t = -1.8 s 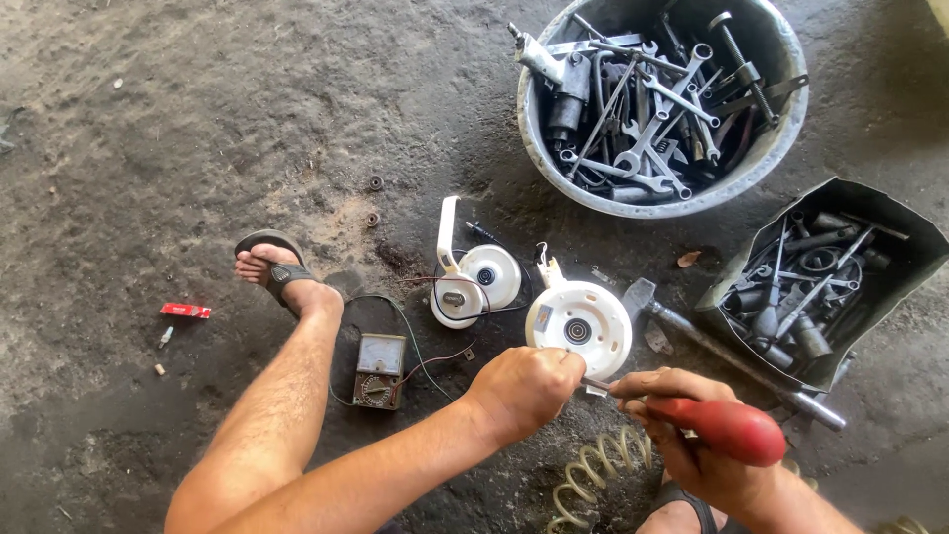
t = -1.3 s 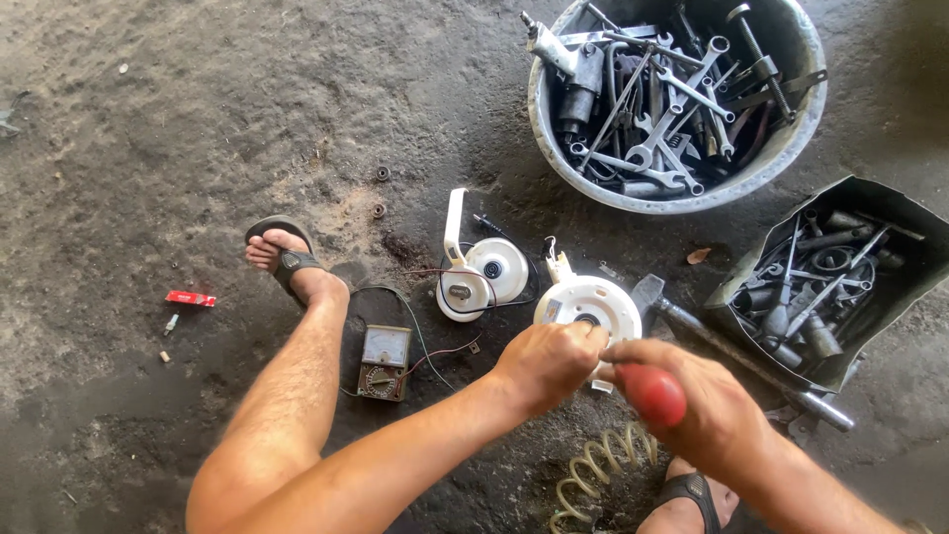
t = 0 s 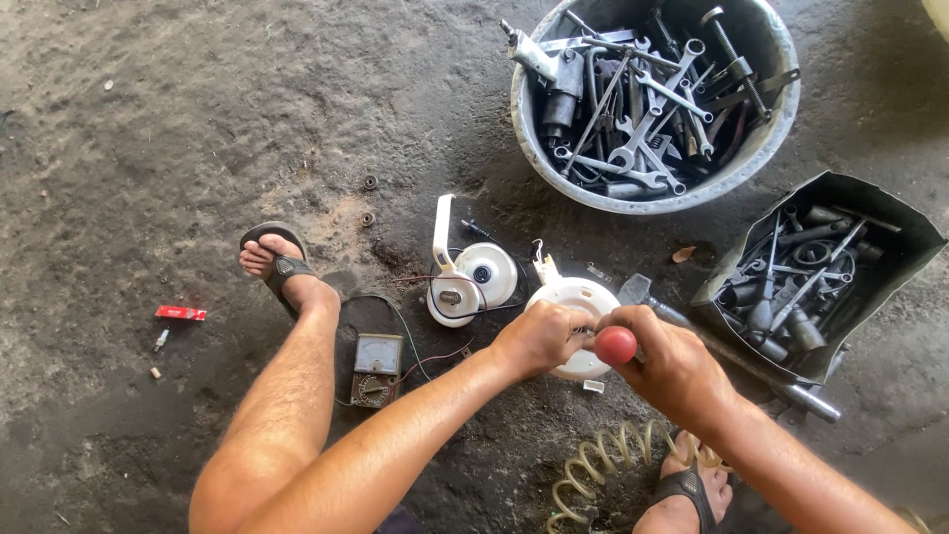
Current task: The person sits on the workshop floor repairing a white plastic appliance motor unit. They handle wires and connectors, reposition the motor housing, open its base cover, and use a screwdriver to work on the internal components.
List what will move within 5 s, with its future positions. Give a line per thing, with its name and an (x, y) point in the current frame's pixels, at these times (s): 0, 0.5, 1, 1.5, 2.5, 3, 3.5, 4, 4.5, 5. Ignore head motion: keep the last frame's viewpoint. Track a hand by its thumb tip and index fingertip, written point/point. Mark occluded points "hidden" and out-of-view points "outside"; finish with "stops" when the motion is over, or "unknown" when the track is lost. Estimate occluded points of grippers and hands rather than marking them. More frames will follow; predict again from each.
red-handled screwdriver: (614, 344) (636, 319) (630, 332) (634, 314) (690, 285) (709, 287) (708, 287) (687, 295) (652, 317) (634, 311)
left hand: (594, 343)/(597, 327) (588, 341)/(593, 325) (590, 339)/(595, 323) (587, 338)/(594, 319) (578, 310)/(585, 306) (575, 318)/(583, 313) (579, 334)/(580, 325) (580, 328)/(577, 321) (577, 320)/(576, 319) (572, 311)/(569, 305)
right hand: (601, 354)/(611, 321) (609, 337)/(614, 326) (614, 342)/(607, 326) (609, 337)/(608, 321) (644, 306)/(639, 298) (656, 304)/(646, 293) (655, 303)/(644, 292) (636, 311)/(624, 302) (609, 327)/(602, 318) (592, 323)/(599, 313)

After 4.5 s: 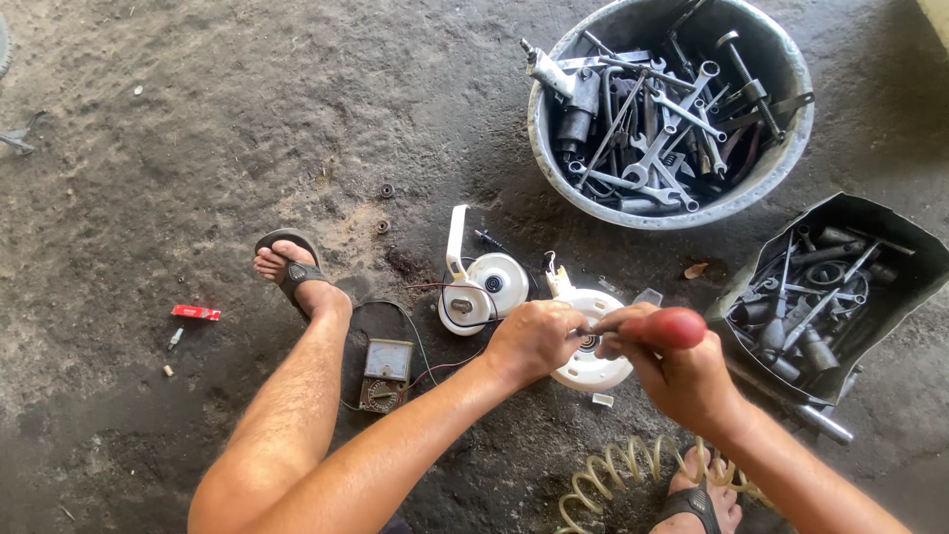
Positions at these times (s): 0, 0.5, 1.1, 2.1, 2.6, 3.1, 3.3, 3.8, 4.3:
red-handled screwdriver: (657, 328) (639, 322) (598, 316) (596, 303) (595, 319) (597, 309) (592, 298) stops
left hand: (583, 331)/(582, 330) (578, 323)/(575, 317) (575, 327)/(577, 317) (556, 330)/(572, 311) (560, 336)/(573, 314) stops
right hand: (615, 337)/(607, 327) (598, 333)/(605, 323) (589, 332)/(589, 315) (576, 326)/(578, 308) (576, 329)/(582, 309) (579, 324)/(582, 308) stops

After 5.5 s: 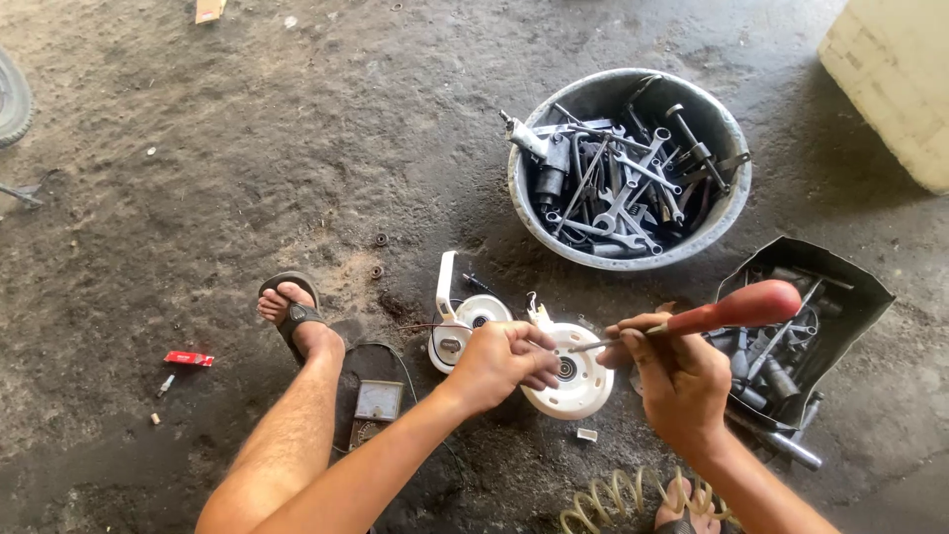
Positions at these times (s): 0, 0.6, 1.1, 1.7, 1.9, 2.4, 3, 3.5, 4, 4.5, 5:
red-handled screwdriver: (703, 317) (674, 337) (632, 354) (574, 367) (565, 369) (550, 366) (558, 358) (571, 357) (571, 372) (562, 343) hidden
left hand: (551, 355)/(554, 348) (558, 379)/(570, 351) (560, 385)/(574, 356) (546, 383)/(558, 373) (547, 380)/(556, 371) (547, 381)/(549, 375) (537, 394)/(574, 375) (541, 403)/(567, 349) (550, 401)/(555, 375) (554, 386)/(555, 374) (564, 415)/(564, 339)
right hand: (633, 335)/(627, 326) (602, 354)/(595, 348) (583, 374)/(577, 362) (560, 389)/(553, 376) (555, 393)/(551, 378) (547, 388)/(544, 366) (551, 385)/(544, 361) (555, 387)/(554, 365) (549, 390)/(553, 375) (557, 373)/(556, 316) (553, 391)/(533, 346)

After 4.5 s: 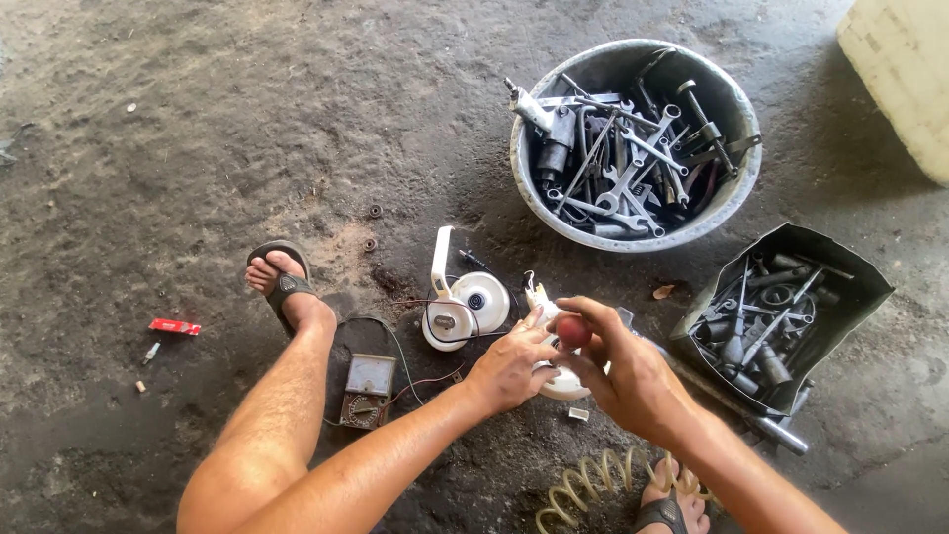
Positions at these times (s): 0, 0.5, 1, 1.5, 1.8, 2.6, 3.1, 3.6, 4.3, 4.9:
red-handled screwdriver: (571, 331) hidden hidden hidden hidden hidden hidden (559, 355) (560, 359) (605, 304)
left hand: (555, 372)/(556, 359) (564, 401)/(567, 325) (556, 396)/(564, 310) (554, 396)/(566, 312) (561, 397)/(571, 311) (563, 396)/(569, 308) (563, 381)/(570, 308) (567, 390)/(573, 323) (562, 396)/(573, 311) (559, 394)/(565, 314)
right hand: (563, 361)/(566, 303) (560, 381)/(541, 333) (560, 377)/(543, 343) (568, 370)/(554, 341) (559, 382)/(542, 335) (569, 393)/(550, 359) (552, 407)/(549, 362) (548, 383)/(552, 348) (552, 380)/(557, 352) (589, 321)/(605, 281)

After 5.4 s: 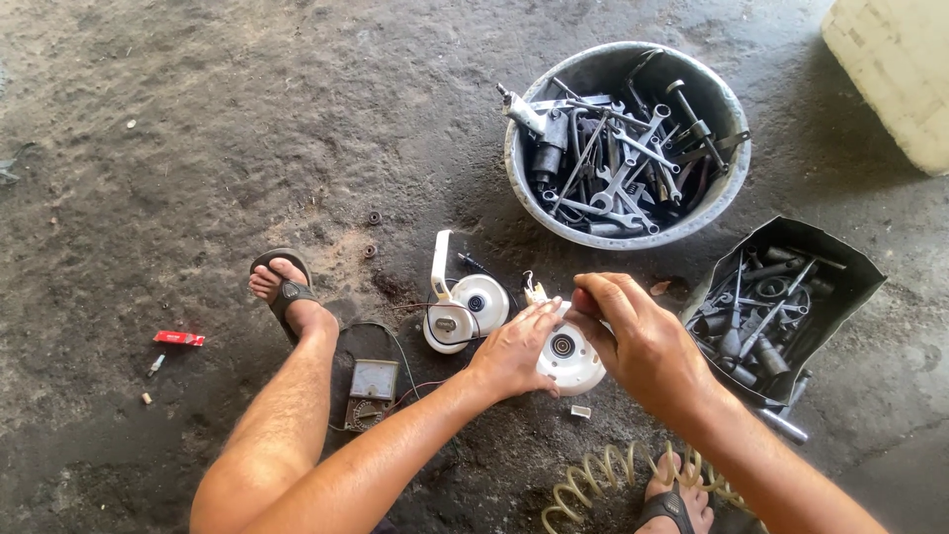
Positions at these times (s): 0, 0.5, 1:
right hand: (574, 318)/(584, 278) (571, 325)/(571, 282) (554, 328)/(555, 297)

